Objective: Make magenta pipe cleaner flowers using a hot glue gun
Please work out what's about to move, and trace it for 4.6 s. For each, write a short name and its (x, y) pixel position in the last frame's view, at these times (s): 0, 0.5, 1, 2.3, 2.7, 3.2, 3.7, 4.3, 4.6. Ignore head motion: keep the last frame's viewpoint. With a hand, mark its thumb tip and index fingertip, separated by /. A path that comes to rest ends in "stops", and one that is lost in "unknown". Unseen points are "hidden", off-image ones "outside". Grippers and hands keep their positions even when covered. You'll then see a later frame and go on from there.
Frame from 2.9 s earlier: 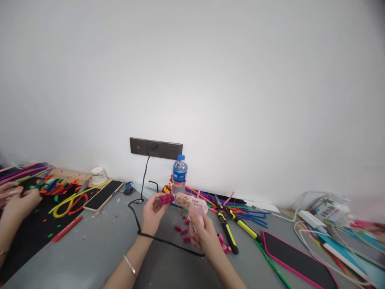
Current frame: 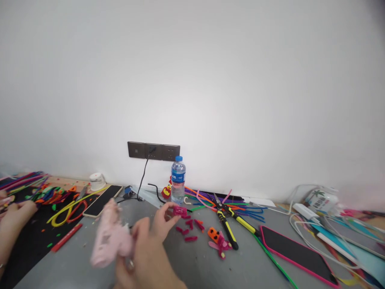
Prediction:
pink hot glue gun: (111, 238) (98, 239) (99, 244) stops
short magenta pipe cleaner piece: hidden hidden hidden (192, 202) (191, 204) (189, 207) (185, 211) (185, 210) hidden
left hand: (180, 216)/(179, 208) (184, 221)/(184, 215) (177, 211)/(172, 201) (176, 207)/(174, 202) (176, 208)/(175, 202) (179, 211)/(177, 204) (179, 211)/(177, 207) stops
right hand: (124, 261)/(127, 238) (112, 246)/(109, 237) (187, 248)/(182, 250) (192, 205)/(192, 202) (190, 206)/(193, 210) (188, 208)/(191, 213) (186, 210)/(189, 214) stops

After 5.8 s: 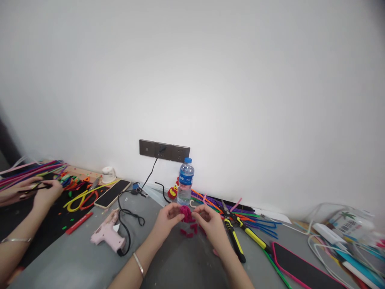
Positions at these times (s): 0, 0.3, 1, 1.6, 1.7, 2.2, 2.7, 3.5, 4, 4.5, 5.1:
magenta pipe cleaner flower: (186, 213) (186, 212) (185, 211) (184, 211) (184, 211) (184, 211) (184, 212) (176, 206) (176, 205) (182, 210) (184, 212)
short magenta pipe cleaner piece: hidden hidden hidden hidden hidden hidden hidden hidden (203, 213) (201, 213) (191, 213)
left hand: (186, 215)/(184, 209) (185, 215)/(184, 209) (183, 210)/(181, 207) (182, 209)/(178, 209) (182, 208)/(178, 208) (181, 209)/(179, 209) (182, 210)/(180, 210) (175, 203)/(173, 201) (175, 202)/(173, 201) (181, 208)/(177, 204) (185, 212)/(177, 214)
right hand: (191, 211)/(195, 215) (191, 211)/(192, 214) (191, 214)/(190, 212) (190, 216)/(189, 212) (190, 217)/(188, 212) (190, 217)/(188, 212) (191, 217)/(189, 213) (203, 219)/(202, 219) (202, 217)/(202, 218) (200, 210)/(201, 215) (192, 212)/(194, 215)

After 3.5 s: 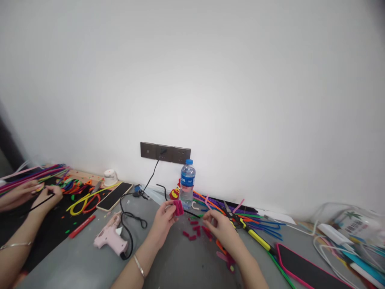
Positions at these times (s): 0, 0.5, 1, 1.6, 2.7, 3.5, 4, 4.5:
magenta pipe cleaner flower: (178, 208) (179, 207) (184, 213) (187, 215) stops
short magenta pipe cleaner piece: hidden (206, 216) (204, 216) (194, 215) hidden hidden hidden hidden
left hand: (177, 205)/(175, 203) (178, 204)/(175, 203) (183, 210)/(179, 207) (188, 214)/(180, 216) (189, 217)/(181, 218) (189, 218)/(181, 218) (188, 215)/(181, 216) (186, 213)/(185, 211)
right hand: (206, 221)/(205, 221) (205, 219)/(205, 220) (203, 212)/(204, 217) (194, 214)/(197, 218) (195, 216)/(197, 222) (195, 217)/(197, 223) (197, 216)/(196, 214) (195, 219)/(191, 212)

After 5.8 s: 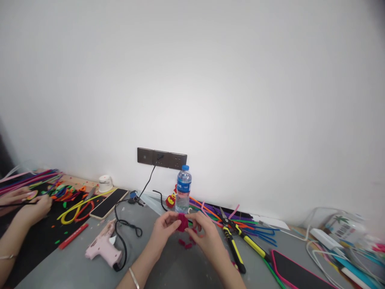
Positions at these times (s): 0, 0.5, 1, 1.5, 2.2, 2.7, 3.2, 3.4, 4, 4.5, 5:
left hand: (181, 220)/(181, 218) (180, 218)/(180, 215) (181, 219)/(180, 217) (179, 217)/(177, 215) (179, 218)/(183, 216) (171, 212)/(178, 208) (186, 231)/(182, 211) (185, 228)/(182, 218) (185, 234)/(183, 218) (185, 233)/(183, 221) (184, 233)/(180, 221)
right hand: (189, 227)/(185, 220) (189, 225)/(185, 220) (188, 224)/(184, 218) (189, 222)/(192, 212) (185, 226)/(187, 220) (185, 227)/(185, 216) (188, 224)/(191, 219) (187, 227)/(189, 222) (188, 228)/(182, 222) (190, 226)/(182, 229) (187, 232)/(180, 225)

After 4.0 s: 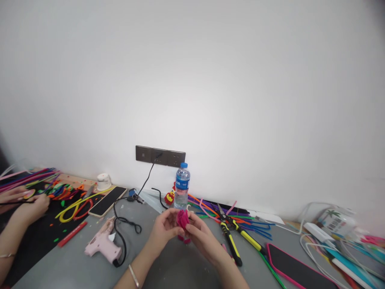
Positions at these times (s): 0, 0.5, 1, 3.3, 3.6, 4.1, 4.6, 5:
pink hot glue gun: (103, 243) (103, 243) (103, 243) (188, 200) (211, 205) (196, 212) stops
magenta pipe cleaner flower: (183, 219) (183, 221) (183, 221) hidden (168, 205) stops
right hand: (186, 225)/(181, 219) (188, 223)/(181, 225) (185, 228)/(179, 222) (185, 210)/(177, 215) (212, 211)/(200, 215) (198, 221)/(189, 224) stops

